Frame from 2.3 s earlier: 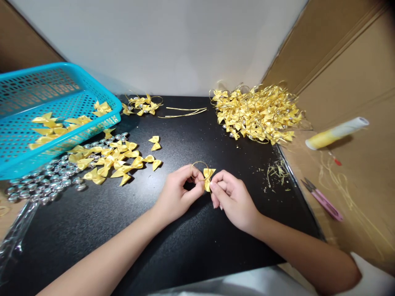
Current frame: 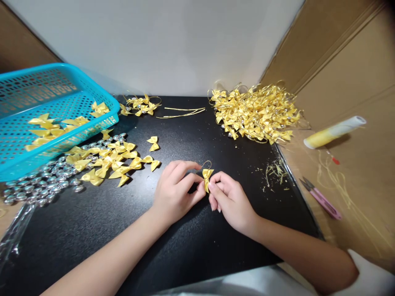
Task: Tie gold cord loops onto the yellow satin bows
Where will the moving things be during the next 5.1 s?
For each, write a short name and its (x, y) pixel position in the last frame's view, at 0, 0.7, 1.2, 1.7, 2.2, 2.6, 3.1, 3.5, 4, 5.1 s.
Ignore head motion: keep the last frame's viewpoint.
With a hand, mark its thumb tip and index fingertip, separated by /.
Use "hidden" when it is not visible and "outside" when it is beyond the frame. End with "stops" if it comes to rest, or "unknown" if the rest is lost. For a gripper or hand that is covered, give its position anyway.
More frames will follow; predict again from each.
yellow satin bow with gold cord loop: (207, 179) (209, 177) (204, 175) (204, 176) (206, 180) (192, 171) (205, 182) (200, 178) stops
left hand: (202, 179)/(200, 185) (205, 180)/(205, 178) (204, 178)/(201, 170) (204, 177)/(201, 171) (206, 182)/(198, 176) (194, 173)/(182, 168) (204, 189)/(198, 186) (201, 182)/(190, 176) (201, 181)/(193, 179) (197, 173)/(192, 163)
right hand: (207, 182)/(210, 190) (209, 179)/(212, 189) (209, 183)/(210, 188) (210, 185)/(209, 194) (210, 183)/(209, 194) (217, 190)/(213, 190) (208, 184)/(203, 186) (240, 174)/(235, 181) (240, 172)/(242, 167) (233, 175)/(233, 171)

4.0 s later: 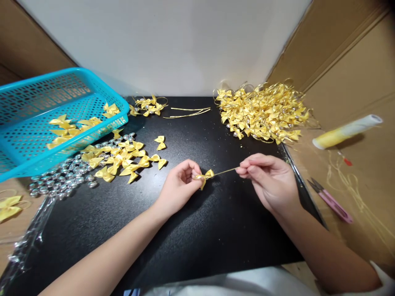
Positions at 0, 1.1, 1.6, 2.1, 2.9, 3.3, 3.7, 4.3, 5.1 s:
yellow satin bow with gold cord loop: (205, 178) (207, 178) (219, 176) (207, 189) (210, 182) (211, 185) (208, 186) (210, 184) (212, 176)
left hand: (207, 180)/(199, 177) (203, 171)/(197, 162) (222, 187)/(226, 189) (209, 175)/(210, 179) (213, 181)/(214, 182) (212, 179)/(211, 187) (213, 182)/(213, 188) (213, 184)/(213, 189) (209, 177)/(215, 175)
right hand: (246, 171)/(248, 166) (238, 174)/(238, 170) (229, 177)/(229, 174) (216, 179)/(215, 178) (215, 177)/(211, 171) (213, 182)/(215, 184) (212, 182)/(219, 186) (217, 174)/(222, 180) (215, 176)/(213, 179)

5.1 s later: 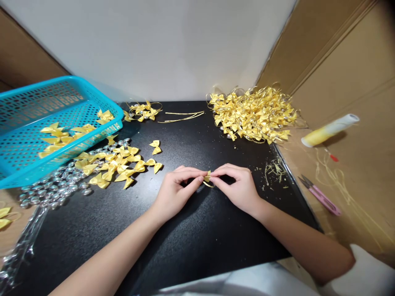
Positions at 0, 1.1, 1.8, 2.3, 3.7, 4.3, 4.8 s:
yellow satin bow with gold cord loop: (207, 178) (206, 176) (206, 181) (208, 187) stops
right hand: (210, 177)/(208, 180) (213, 174)/(211, 179) (215, 173)/(212, 176) (216, 172)/(214, 172) (216, 174)/(215, 177) (216, 173)/(215, 174) (216, 172)/(217, 175)

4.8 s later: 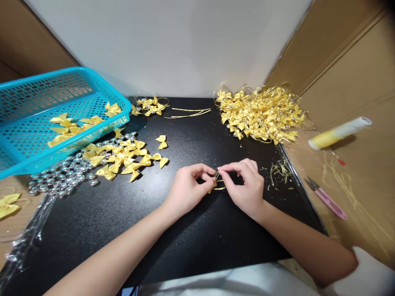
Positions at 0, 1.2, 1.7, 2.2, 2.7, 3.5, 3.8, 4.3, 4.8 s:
left hand: (215, 181)/(216, 176) (215, 180)/(214, 184) (215, 181)/(219, 180) (215, 182)/(219, 184) (216, 181)/(219, 185) (214, 178)/(216, 172) (214, 181)/(217, 177) (214, 184)/(216, 188) (215, 183)/(218, 178)
right hand: (223, 170)/(224, 173) (223, 171)/(224, 174) (222, 171)/(225, 174) (224, 171)/(228, 176) (223, 175)/(226, 169) (217, 178)/(214, 176) (216, 176)/(214, 180) (222, 171)/(220, 175) (222, 172)/(220, 176)

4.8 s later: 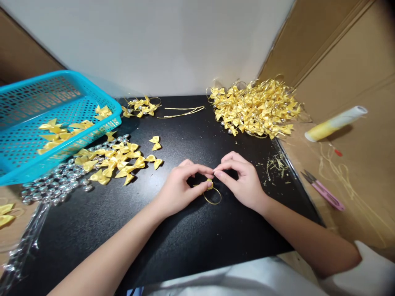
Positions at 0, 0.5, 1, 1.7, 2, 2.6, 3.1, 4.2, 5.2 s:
yellow satin bow with gold cord loop: (208, 184) (208, 184) (201, 183) (202, 182) (202, 181) (203, 177) (203, 175) (204, 173) (216, 188)
left hand: (210, 182)/(213, 177) (210, 184)/(212, 179) (204, 183)/(208, 178) (204, 185)/(210, 181) (204, 182)/(206, 187) (205, 181)/(207, 181) (203, 177)/(203, 181) (201, 172)/(201, 175) (212, 188)/(214, 195)
right hand: (217, 170)/(214, 175) (225, 161)/(226, 167) (220, 167)/(223, 172) (218, 170)/(220, 174) (218, 169)/(221, 173) (218, 169)/(220, 174) (220, 169)/(222, 174) (233, 158)/(236, 165) (232, 146)/(233, 150)

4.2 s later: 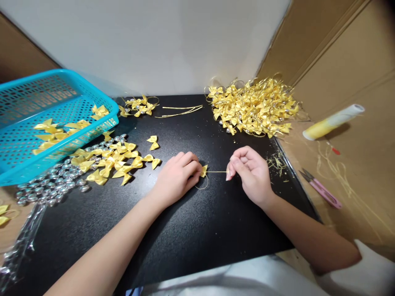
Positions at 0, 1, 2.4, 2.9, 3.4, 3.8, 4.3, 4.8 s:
yellow satin bow with gold cord loop: (202, 172) (214, 187) (215, 186) (211, 192) (212, 193) (213, 195) stops
pink thread snips: (321, 188) (321, 188) (301, 178) (232, 200) (229, 204) (230, 201) stops
left hand: (200, 171)/(199, 174) (211, 188)/(212, 194) (213, 185)/(212, 189) (210, 190)/(216, 184) (206, 198)/(215, 189) (210, 195)/(213, 193) (213, 195)/(214, 194) (213, 196)/(214, 196)
right hand: (231, 157)/(234, 164) (230, 145)/(232, 149) (295, 178)/(293, 176) (229, 203)/(229, 201) (225, 206)/(224, 205) (225, 201)/(223, 200) (226, 199)/(223, 200) (229, 197)/(225, 201)

